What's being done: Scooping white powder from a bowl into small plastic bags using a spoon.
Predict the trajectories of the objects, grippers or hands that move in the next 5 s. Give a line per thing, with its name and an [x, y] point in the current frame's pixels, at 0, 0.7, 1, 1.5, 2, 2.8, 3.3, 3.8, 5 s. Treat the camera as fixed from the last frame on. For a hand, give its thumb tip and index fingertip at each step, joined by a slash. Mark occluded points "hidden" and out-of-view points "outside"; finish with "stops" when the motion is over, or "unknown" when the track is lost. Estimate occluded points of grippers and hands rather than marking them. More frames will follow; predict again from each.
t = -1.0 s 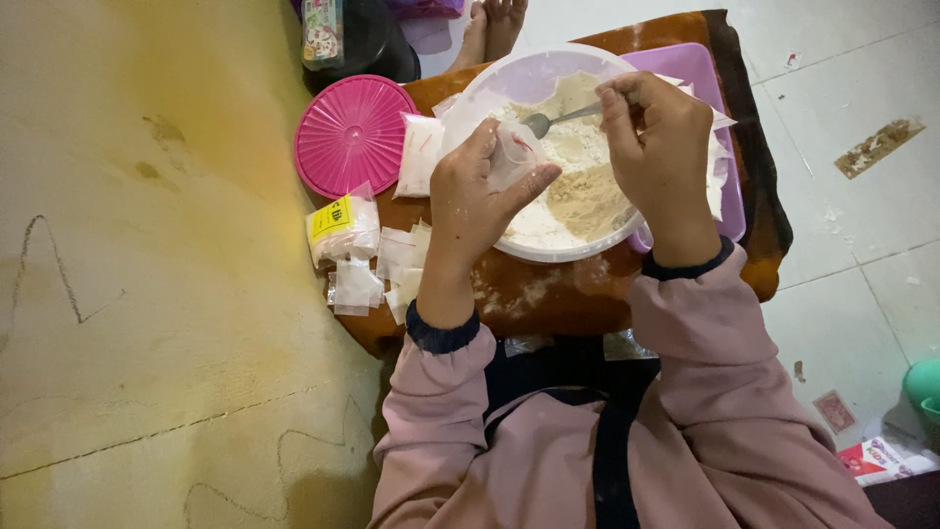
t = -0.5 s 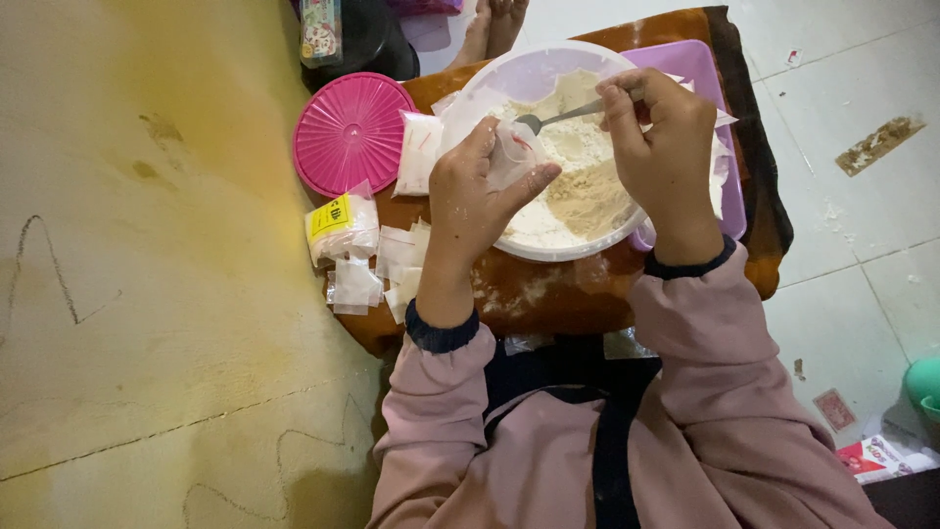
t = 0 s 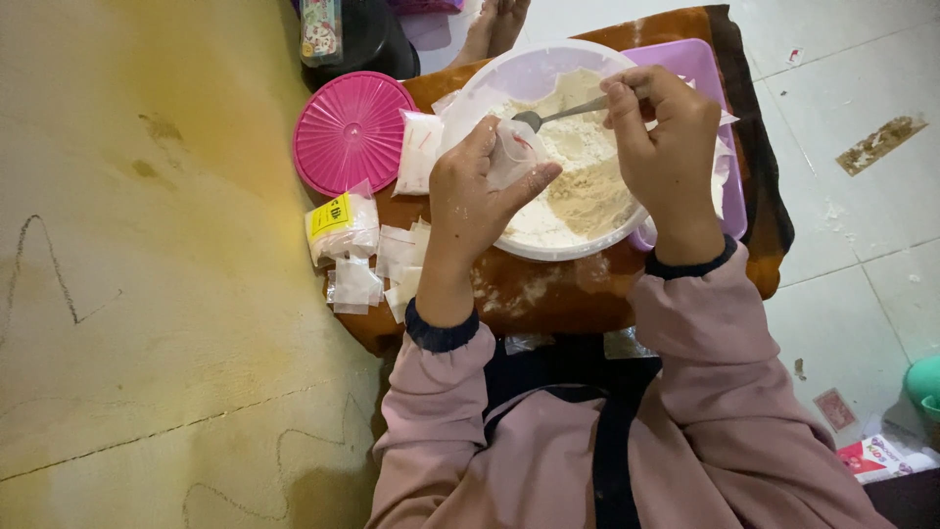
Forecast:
long metal spoon: [582, 107] [584, 105] [599, 97] [669, 75] [602, 114] [644, 82] [689, 103] [631, 165] [577, 115]
left hand: [558, 169]/[509, 132] [558, 170]/[513, 139] [557, 169]/[509, 138] [565, 180]/[515, 136] [566, 180]/[511, 135] [567, 175]/[517, 135] [569, 179]/[520, 145] [568, 178]/[519, 157] [536, 157]/[502, 149]
right hand: [612, 86]/[607, 90] [621, 83]/[614, 84] [650, 76]/[642, 75] [773, 61]/[750, 61] [619, 93]/[621, 97] [717, 60]/[708, 65] [825, 60]/[801, 65] [704, 157]/[699, 190] [577, 99]/[600, 115]

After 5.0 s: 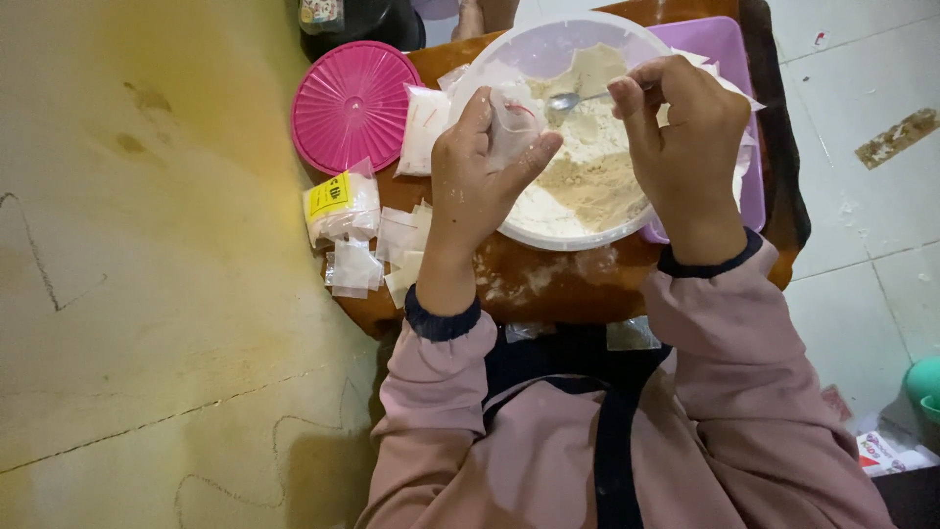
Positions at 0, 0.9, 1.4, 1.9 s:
long metal spoon: [602, 94] [596, 93] [612, 76] [711, 62]
small clear plastic bag: [513, 126] [516, 127] [518, 126] [539, 140]
left hand: [556, 140]/[518, 130] [559, 141]/[519, 132] [561, 140]/[519, 134] [578, 155]/[524, 106]
right hand: [604, 77]/[627, 95] [605, 79]/[625, 94] [640, 64]/[647, 72] [843, 36]/[829, 29]

